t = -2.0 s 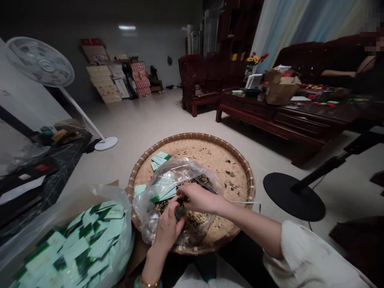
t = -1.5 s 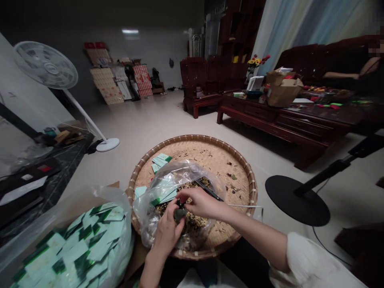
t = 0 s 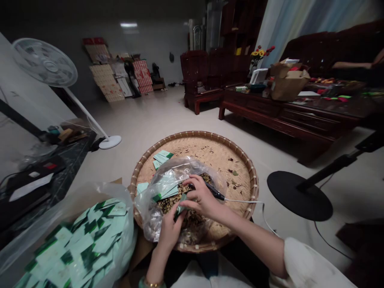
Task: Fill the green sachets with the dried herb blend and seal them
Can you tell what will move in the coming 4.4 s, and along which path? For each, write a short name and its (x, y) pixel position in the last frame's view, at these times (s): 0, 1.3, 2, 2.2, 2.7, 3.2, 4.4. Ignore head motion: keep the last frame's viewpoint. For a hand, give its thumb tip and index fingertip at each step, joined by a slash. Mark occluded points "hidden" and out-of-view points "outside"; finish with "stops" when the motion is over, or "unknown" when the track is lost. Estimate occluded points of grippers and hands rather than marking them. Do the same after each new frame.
green sachet: (179, 209) (186, 216) (186, 217) (181, 214) (181, 214) (185, 220) (186, 219)
black corded heat sealer: (213, 191) (213, 191) (213, 191) (204, 188) (199, 187) (194, 198) (193, 198)
left hand: (184, 212)/(183, 199) (183, 210)/(183, 210) (194, 218)/(191, 213) (190, 214)/(187, 209) (191, 214)/(187, 210) (190, 211)/(190, 210) (183, 205)/(188, 210)
right hand: (181, 206)/(187, 206) (188, 207)/(192, 202) (190, 200)/(189, 203) (200, 192)/(196, 181) (202, 193)/(200, 179) (195, 205)/(189, 197) (196, 202)/(192, 196)

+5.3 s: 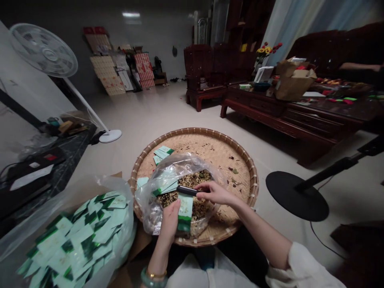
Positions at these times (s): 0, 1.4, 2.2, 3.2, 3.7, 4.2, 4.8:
green sachet: hidden hidden (189, 209) (188, 210) (186, 208) (170, 203) (165, 204)
black corded heat sealer: (193, 192) (207, 183) stops
left hand: (181, 199)/(186, 202) (170, 192)/(169, 187) (187, 202)/(188, 211) (181, 204)/(184, 199) (184, 216)/(188, 197) (175, 208)/(167, 198) (172, 208)/(165, 198)
right hand: (196, 195)/(193, 192) (189, 196)/(193, 204) (193, 197)/(186, 185) (189, 209)/(184, 213) (187, 206)/(186, 216) (196, 223)/(186, 200) (188, 217)/(185, 215)

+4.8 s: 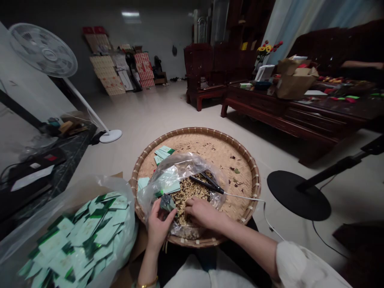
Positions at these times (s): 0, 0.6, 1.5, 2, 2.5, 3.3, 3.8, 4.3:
green sachet: (167, 204) (171, 204) (173, 203) (174, 207) (174, 209) (174, 209) (178, 209) (178, 207)
left hand: (174, 209)/(167, 198) (176, 210)/(169, 197) (178, 209)/(170, 192) (178, 211)/(172, 195) (177, 212)/(173, 200) (174, 211)/(176, 205) (174, 209)/(178, 203) (175, 211)/(179, 207)
right hand: (190, 218)/(187, 216) (204, 199)/(193, 194) (190, 209)/(185, 200) (204, 202)/(195, 192) (208, 202)/(202, 199) (198, 202)/(190, 187) (197, 202)/(189, 191) (192, 209)/(182, 197)

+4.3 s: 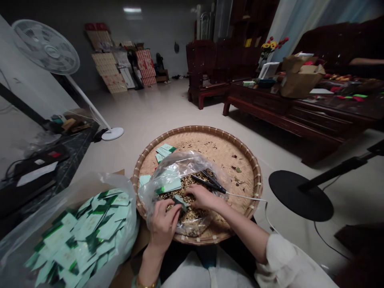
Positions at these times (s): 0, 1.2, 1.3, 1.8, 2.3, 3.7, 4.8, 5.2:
green sachet: (179, 205) (186, 203) (187, 202) (184, 205) (184, 204) (188, 195) (189, 209) (190, 207)
left hand: (176, 209)/(180, 205) (187, 203)/(192, 201) (188, 203)/(193, 201) (182, 202)/(187, 203) (182, 202)/(186, 200) (188, 198)/(188, 191) (187, 197)/(188, 198) (197, 205)/(194, 201)
right hand: (192, 207)/(183, 195) (191, 192)/(191, 185) (186, 193)/(187, 187) (180, 186)/(182, 189) (191, 199)/(180, 197) (186, 189)/(188, 185) (188, 198)/(192, 197) (190, 194)/(194, 198)

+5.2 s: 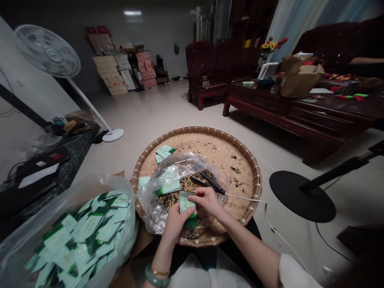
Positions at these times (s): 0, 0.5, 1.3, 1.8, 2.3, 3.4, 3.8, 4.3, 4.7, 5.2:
black corded heat sealer: (209, 184) (202, 181) (195, 195) (198, 188) (195, 193) (204, 178) (208, 183) stops
left hand: (195, 206)/(193, 202) (191, 205)/(189, 202) (198, 216)/(194, 207) (194, 207)/(192, 205) (195, 206)/(192, 205) (191, 208)/(188, 208) (197, 214)/(195, 213) (143, 205)/(147, 194) (174, 188)/(174, 184) (195, 208)/(197, 199)
right hand: (189, 195)/(193, 200) (204, 185)/(202, 174) (199, 197)/(194, 193) (201, 191)/(196, 188) (198, 196)/(195, 194) (206, 182)/(203, 174) (187, 191)/(193, 199) (192, 193)/(190, 199) (195, 206)/(192, 210) (196, 197)/(190, 193)

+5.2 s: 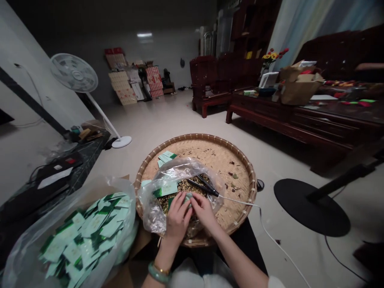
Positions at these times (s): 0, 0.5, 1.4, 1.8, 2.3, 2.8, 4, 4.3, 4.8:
green sachet: (188, 198) (184, 209) (180, 208) (180, 208) (183, 202) (185, 202) (180, 206) (176, 205) (173, 205)
left hand: (189, 208)/(191, 200) (182, 208)/(182, 205) (179, 203)/(178, 202) (179, 203)/(179, 203) (174, 201)/(178, 199) (171, 203)/(172, 193) (178, 212)/(178, 199) (176, 211)/(173, 200) (175, 211)/(170, 200)
right hand: (190, 198)/(186, 195) (191, 203)/(185, 192) (189, 202)/(184, 190) (187, 202)/(183, 197) (182, 204)/(181, 203) (186, 201)/(184, 209) (202, 195)/(196, 194) (209, 205)/(196, 195) (193, 196)/(188, 191)

